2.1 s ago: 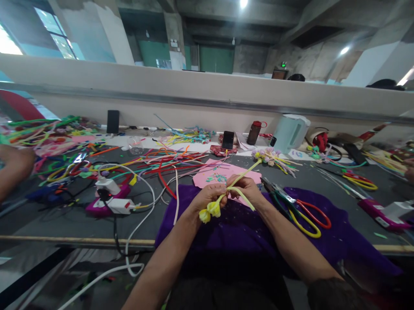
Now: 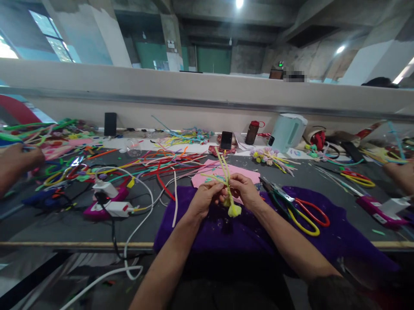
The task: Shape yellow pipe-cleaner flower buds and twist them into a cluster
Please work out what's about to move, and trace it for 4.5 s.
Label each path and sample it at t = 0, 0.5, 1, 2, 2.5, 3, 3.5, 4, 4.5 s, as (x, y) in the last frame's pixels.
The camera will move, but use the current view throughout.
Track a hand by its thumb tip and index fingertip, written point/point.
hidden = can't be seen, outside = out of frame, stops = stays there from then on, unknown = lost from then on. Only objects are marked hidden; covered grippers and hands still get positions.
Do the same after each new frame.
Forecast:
yellow pipe-cleaner flower cluster: (230, 195) (224, 195) (222, 194) (223, 200) (225, 199) (224, 200) (227, 184) (217, 199) (219, 199)
right hand: (229, 181)/(229, 183) (228, 182)/(228, 186) (223, 189)/(225, 192) (228, 188)/(228, 185) (228, 185)/(229, 185) (229, 188)/(229, 186) (227, 182)/(231, 186) (228, 186)/(226, 180) (227, 184)/(231, 189)

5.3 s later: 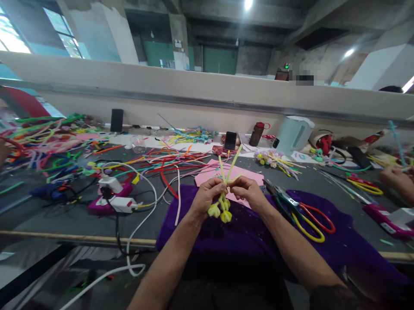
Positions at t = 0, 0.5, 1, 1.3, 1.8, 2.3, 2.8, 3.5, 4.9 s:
yellow pipe-cleaner flower cluster: (223, 197) (229, 200) (228, 204) (230, 201) (230, 203) (232, 201) (227, 199) (226, 203) (222, 202)
left hand: (227, 184)/(225, 188) (234, 189)/(232, 194) (231, 192)/(234, 196) (232, 190)/(233, 196) (233, 192)/(234, 199) (232, 188)/(236, 194) (231, 188)/(229, 192) (232, 192)/(229, 196) (225, 187)/(227, 191)

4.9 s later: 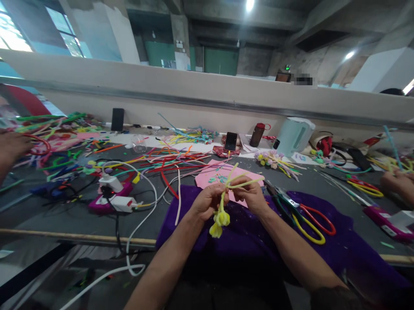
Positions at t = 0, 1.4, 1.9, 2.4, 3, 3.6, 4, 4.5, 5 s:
yellow pipe-cleaner flower cluster: (223, 202) (228, 203) (229, 203) (226, 204) (219, 206) (225, 205) (228, 211) (242, 200) (235, 202)
left hand: (226, 188)/(227, 192) (231, 189)/(231, 196) (234, 194)/(232, 199) (232, 190)/(229, 197) (229, 191)/(229, 198) (231, 192)/(228, 196) (231, 193)/(230, 198) (238, 180)/(242, 191) (238, 185)/(238, 190)
right hand: (233, 189)/(232, 186) (232, 186)/(236, 190) (233, 185)/(235, 192) (232, 186)/(233, 190) (232, 194)/(229, 185) (232, 190)/(234, 191) (232, 190)/(238, 192) (243, 182)/(246, 186) (239, 184)/(241, 187)

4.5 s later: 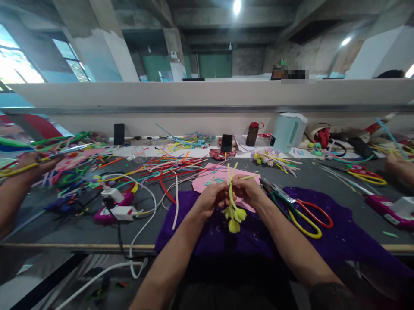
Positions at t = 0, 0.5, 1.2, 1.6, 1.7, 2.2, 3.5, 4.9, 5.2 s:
yellow pipe-cleaner flower cluster: (232, 201) (226, 204) (234, 200) (235, 202) (236, 203) (233, 206) (228, 205) (222, 210) (221, 206)
left hand: (227, 182)/(233, 192) (228, 187)/(229, 192) (236, 196)/(238, 201) (240, 202)/(236, 205) (240, 202)/(237, 205) (232, 191)/(233, 199) (229, 189)/(228, 194) (228, 194)/(225, 198) (226, 190)/(224, 195)
right hand: (232, 183)/(235, 187) (229, 186)/(231, 189) (234, 179)/(237, 183) (233, 181)/(238, 185) (233, 181)/(239, 186) (230, 185)/(234, 188) (228, 187)/(232, 187) (227, 190)/(231, 192) (226, 188)/(225, 185)

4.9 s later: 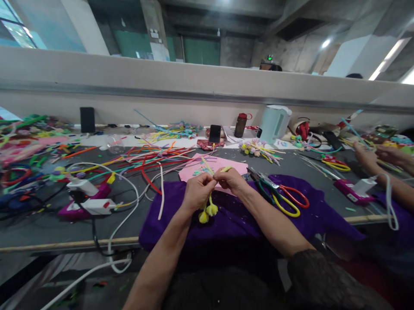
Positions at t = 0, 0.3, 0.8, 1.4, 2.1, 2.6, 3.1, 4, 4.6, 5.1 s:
right hand: (215, 178)/(219, 179) (214, 175)/(213, 173) (214, 181)/(210, 175) (214, 178)/(214, 176) (215, 178)/(217, 179) (214, 181)/(211, 178) (213, 179)/(217, 180) (213, 182)/(210, 178) stops

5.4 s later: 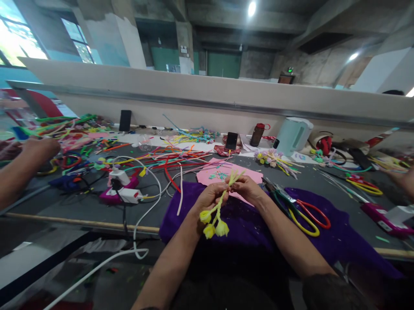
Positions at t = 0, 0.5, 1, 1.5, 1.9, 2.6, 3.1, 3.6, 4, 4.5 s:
yellow pipe-cleaner flower cluster: (220, 205) (221, 204) (226, 202) (220, 209) (226, 206) (229, 201) (223, 206) (224, 204) (227, 206) (221, 206)

